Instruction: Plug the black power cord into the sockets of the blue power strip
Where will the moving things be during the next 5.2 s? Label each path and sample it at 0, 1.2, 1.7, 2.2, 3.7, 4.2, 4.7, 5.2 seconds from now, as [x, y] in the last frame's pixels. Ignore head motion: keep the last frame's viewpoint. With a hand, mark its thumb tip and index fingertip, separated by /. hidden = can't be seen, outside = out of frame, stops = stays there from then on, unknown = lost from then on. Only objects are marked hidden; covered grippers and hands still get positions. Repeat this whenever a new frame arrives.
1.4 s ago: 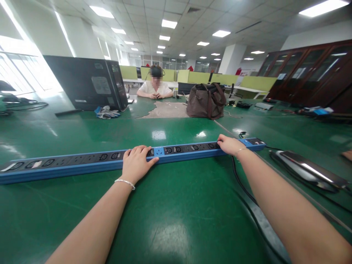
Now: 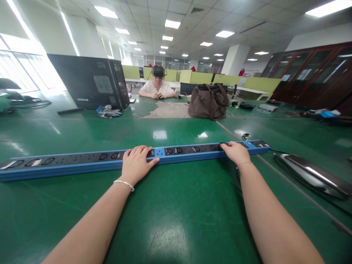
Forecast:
black power cord with plug: [223, 145] [215, 141] [193, 146] [190, 147] [188, 147] [189, 147] [190, 148] [196, 136]
right hand: [222, 144]/[225, 151] [218, 140]/[218, 143] [194, 145]/[194, 144] [190, 145]/[192, 145] [188, 148]/[190, 147] [189, 147]/[190, 146] [189, 147]/[190, 145] [196, 136]/[196, 134]

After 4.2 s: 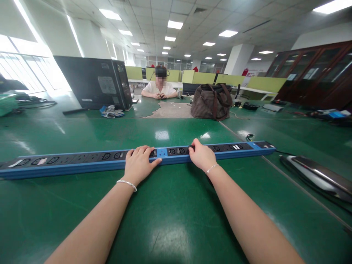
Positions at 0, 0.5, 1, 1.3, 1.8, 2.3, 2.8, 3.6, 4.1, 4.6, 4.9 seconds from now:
black power cord with plug: [191, 148] [192, 149] [199, 137] [198, 138] [195, 142] [173, 154] [163, 150] stops
right hand: [191, 148]/[192, 147] [191, 148]/[192, 146] [198, 137]/[198, 135] [199, 137]/[199, 136] [196, 141]/[196, 140] [177, 151]/[175, 147] [162, 147]/[163, 144] [158, 151]/[160, 147] [172, 150]/[169, 148] [176, 161]/[175, 148] [171, 161]/[175, 148]

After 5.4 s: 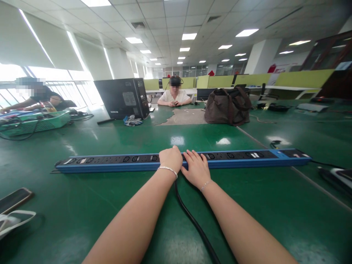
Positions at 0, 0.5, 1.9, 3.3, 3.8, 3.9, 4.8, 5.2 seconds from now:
black power cord with plug: [176, 157] [174, 157] [140, 154] [142, 157] [143, 156] [143, 156] [142, 157] [138, 148]
left hand: [176, 153]/[175, 154] [176, 153]/[173, 152] [144, 150]/[138, 154] [148, 154]/[144, 153] [148, 154]/[143, 155] [148, 154]/[144, 155] [146, 153]/[143, 155] [142, 144]/[137, 146]

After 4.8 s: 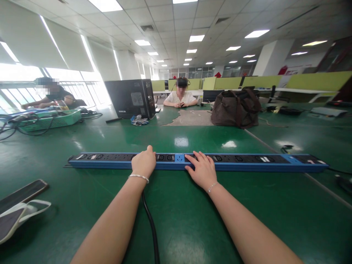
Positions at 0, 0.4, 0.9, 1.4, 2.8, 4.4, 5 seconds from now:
black power cord with plug: [150, 156] [147, 147] [140, 146] [113, 144] [105, 154] stops
left hand: [154, 153]/[151, 154] [150, 143]/[145, 145] [142, 142]/[137, 145] [112, 140]/[109, 150] [107, 152]/[102, 154] [109, 153]/[104, 158] [108, 153]/[102, 158]

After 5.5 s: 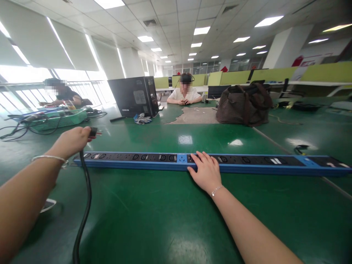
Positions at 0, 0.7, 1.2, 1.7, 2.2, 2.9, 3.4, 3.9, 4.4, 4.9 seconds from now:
black power cord with plug: [92, 133] [144, 153] [149, 154] [152, 156] [153, 157] [151, 157] [151, 157] [159, 155] [169, 153] [178, 155]
left hand: [96, 131]/[93, 138] [144, 148]/[141, 157] [151, 149]/[147, 155] [155, 151]/[149, 155] stops

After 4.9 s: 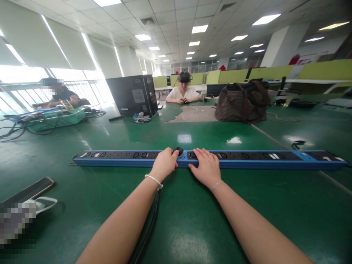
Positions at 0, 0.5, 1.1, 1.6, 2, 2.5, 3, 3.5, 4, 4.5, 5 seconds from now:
black power cord with plug: [178, 152] [180, 152] [183, 152] [183, 153] [186, 152] [185, 154] [183, 156] [182, 156] [184, 156] [197, 145] [215, 142]
left hand: [178, 152]/[176, 159] [180, 151]/[174, 156] [183, 152]/[177, 155] [171, 147]/[175, 152] [171, 153]/[173, 152] stops
right hand: [193, 163]/[193, 151] [200, 162]/[195, 152] [192, 164]/[186, 148] [182, 159]/[181, 150] [188, 154]/[185, 150] [186, 156]/[181, 149] [186, 158]/[179, 152] [182, 158]/[179, 152] [183, 157]/[179, 153] [197, 146]/[196, 141] [213, 144]/[216, 138]

